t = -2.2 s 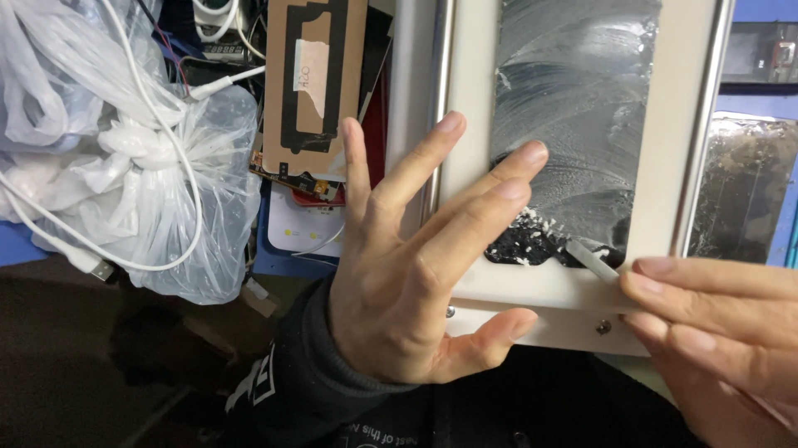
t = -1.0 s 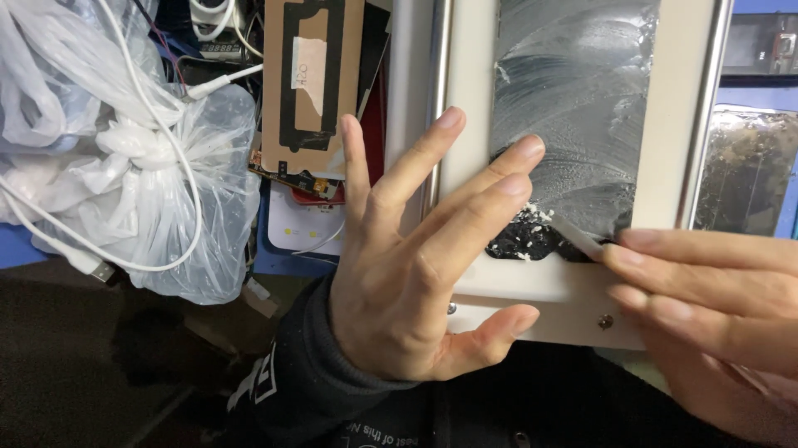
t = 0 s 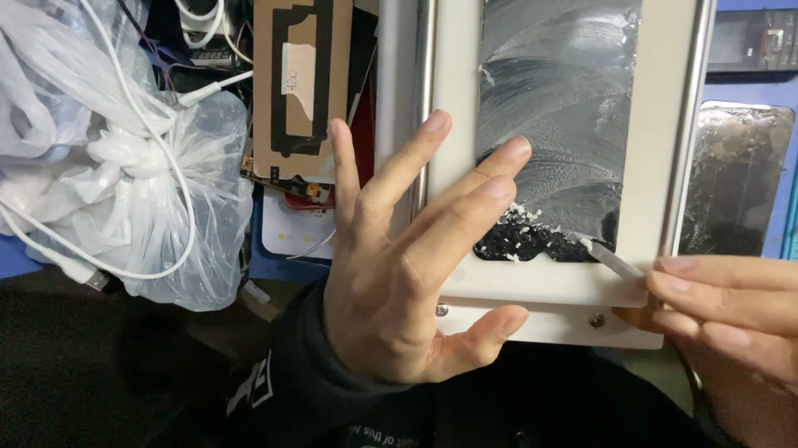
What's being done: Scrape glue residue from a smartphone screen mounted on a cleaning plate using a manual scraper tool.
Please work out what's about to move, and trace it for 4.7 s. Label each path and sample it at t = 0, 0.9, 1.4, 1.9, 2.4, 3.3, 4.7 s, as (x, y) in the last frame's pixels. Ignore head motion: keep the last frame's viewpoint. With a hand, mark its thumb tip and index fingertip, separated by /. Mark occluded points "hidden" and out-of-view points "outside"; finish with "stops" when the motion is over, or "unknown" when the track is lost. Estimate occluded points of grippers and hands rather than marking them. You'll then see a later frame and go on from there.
thin metal scraper tool: (626, 270) (595, 253) (590, 259) (597, 257) (600, 258) (616, 271) (621, 263)
right hand: (691, 296)/(678, 276) (692, 291)/(661, 269) (637, 289)/(677, 301) (684, 299)/(649, 267) (646, 282)/(645, 284) (696, 303)/(667, 288) (660, 285)/(675, 276)

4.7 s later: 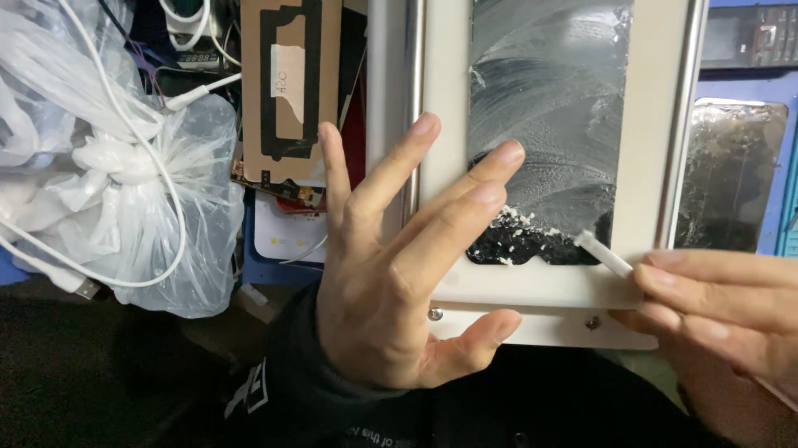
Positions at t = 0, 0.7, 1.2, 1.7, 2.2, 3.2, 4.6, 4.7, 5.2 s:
thin metal scraper tool: (616, 264) (621, 272) (626, 268) (633, 266) (633, 267) (635, 266) (599, 249) (616, 262) (615, 261)
left hand: (516, 307)/(478, 200) (508, 300)/(465, 196) (514, 304)/(465, 202) (509, 303)/(468, 199) (516, 304)/(470, 194) (510, 302)/(474, 199) (510, 289)/(463, 187) (513, 290)/(466, 192) (519, 294)/(467, 189)
right hand: (654, 285)/(669, 277) (715, 308)/(671, 284) (701, 300)/(669, 283) (695, 296)/(679, 276) (669, 295)/(661, 280) (653, 278)/(642, 251) (672, 290)/(651, 282) (678, 292)/(661, 276) (660, 291)/(660, 285)

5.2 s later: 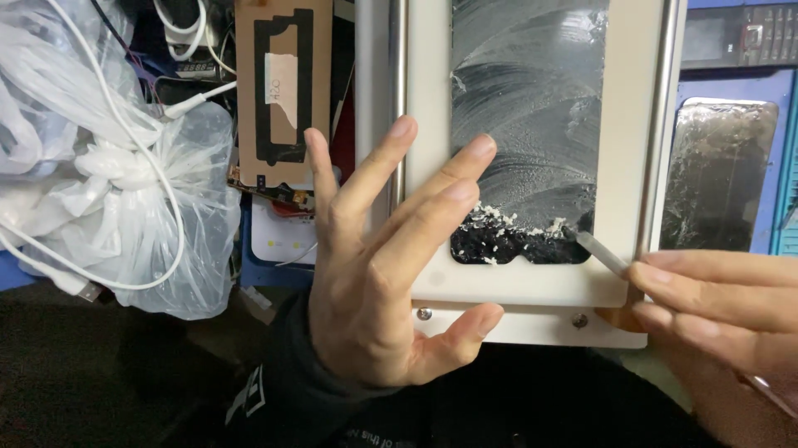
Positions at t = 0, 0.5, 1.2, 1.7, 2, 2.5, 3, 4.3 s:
thin metal scraper tool: (612, 260) (606, 254) (614, 267) (740, 225) (705, 295) (738, 288) (641, 284) (606, 263)
left hand: (505, 291)/(452, 190) (506, 295)/(457, 193) (500, 295)/(451, 185) (503, 346)/(489, 231) (519, 338)/(514, 210) (532, 301)/(516, 170) (529, 284)/(499, 184) (526, 261)/(493, 174)
right hand: (657, 289)/(657, 283) (656, 299)/(652, 285) (654, 313)/(670, 316) outside/(775, 269) (721, 342)/(734, 285) (724, 254)/(768, 252) (672, 316)/(722, 308) (677, 324)/(636, 277)

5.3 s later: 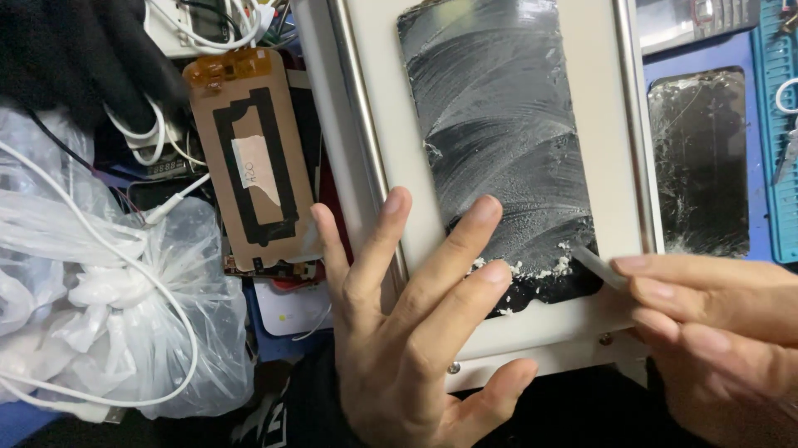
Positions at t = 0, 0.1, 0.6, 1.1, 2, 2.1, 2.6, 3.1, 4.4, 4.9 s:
thin metal scraper tool: (608, 275) (603, 264) (572, 282) (487, 354) (549, 310) (577, 277) (591, 283) (606, 293) (610, 298) (477, 373)
left hand: (532, 354)/(487, 270) (527, 349)/(484, 270) (520, 360)/(472, 287) (415, 391)/(406, 361) (486, 371)/(441, 301) (499, 344)/(458, 270) (506, 348)/(467, 276) (509, 357)/(474, 281) (527, 363)/(479, 290) (384, 402)/(378, 373)
right hand: (694, 303)/(651, 262) (688, 319)/(654, 276) (658, 313)/(623, 294) (520, 389)/(544, 388) (612, 356)/(622, 332) (634, 330)/(609, 295) (623, 307)/(616, 274) (644, 309)/(622, 265) (656, 315)/(646, 273) (495, 387)/(541, 410)

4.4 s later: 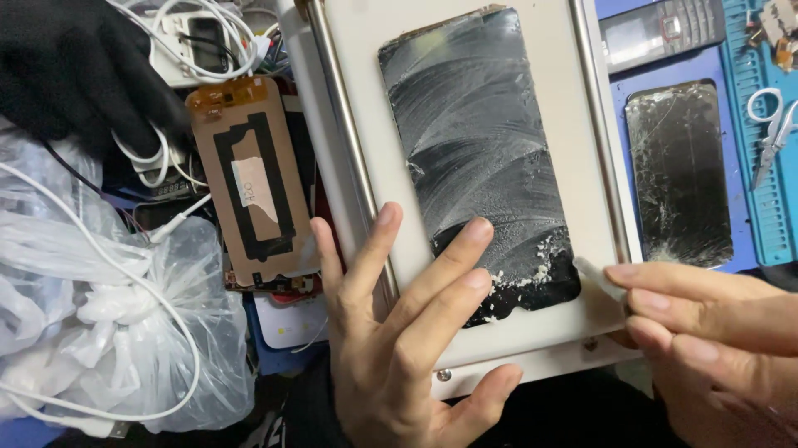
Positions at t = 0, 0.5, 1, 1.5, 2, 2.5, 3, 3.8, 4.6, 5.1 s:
thin metal scraper tool: (608, 286) (471, 364) (452, 346) (448, 344) (543, 279) (564, 268) (583, 270) (577, 278) (585, 281) (575, 273)
left hand: (517, 350)/(466, 278) (384, 396)/(377, 368) (378, 397)/(371, 364) (379, 402)/(372, 364) (459, 369)/(411, 295) (463, 351)/(415, 276) (469, 354)/(421, 276) (459, 357)/(415, 278) (471, 358)/(421, 279) (466, 358)/(417, 280)
right hand: (656, 302)/(644, 260) (489, 377)/(535, 399) (469, 391)/(495, 384) (468, 369)/(494, 375) (583, 327)/(564, 318) (587, 265)/(584, 271) (609, 294)/(599, 257) (597, 265)/(598, 238) (618, 304)/(605, 273) (625, 278)/(615, 268)

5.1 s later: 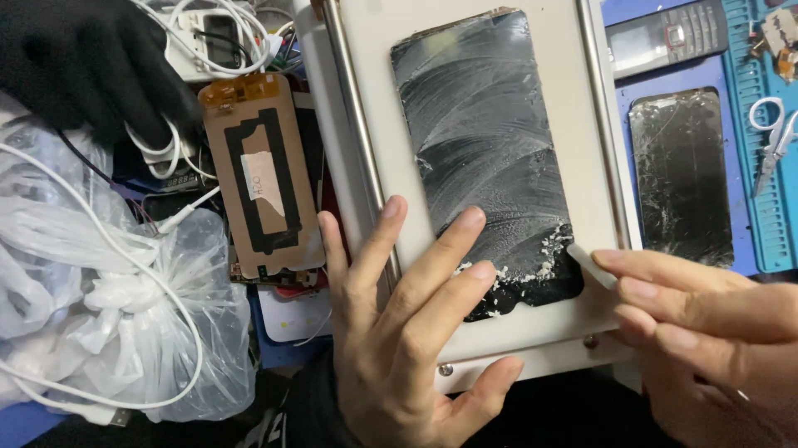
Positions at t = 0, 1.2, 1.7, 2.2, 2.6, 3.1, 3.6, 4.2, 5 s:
thin metal scraper tool: (602, 276) (595, 248) (601, 243) (605, 276) (595, 248) (595, 248) (593, 248) (594, 250) (603, 252)
right hand: (652, 281)/(642, 271) (627, 267)/(627, 285) (642, 257)/(633, 257) (638, 280)/(644, 316) (635, 263)/(627, 277) (640, 264)/(629, 272) (638, 265)/(627, 278) (619, 268)/(621, 294) (640, 268)/(628, 256)

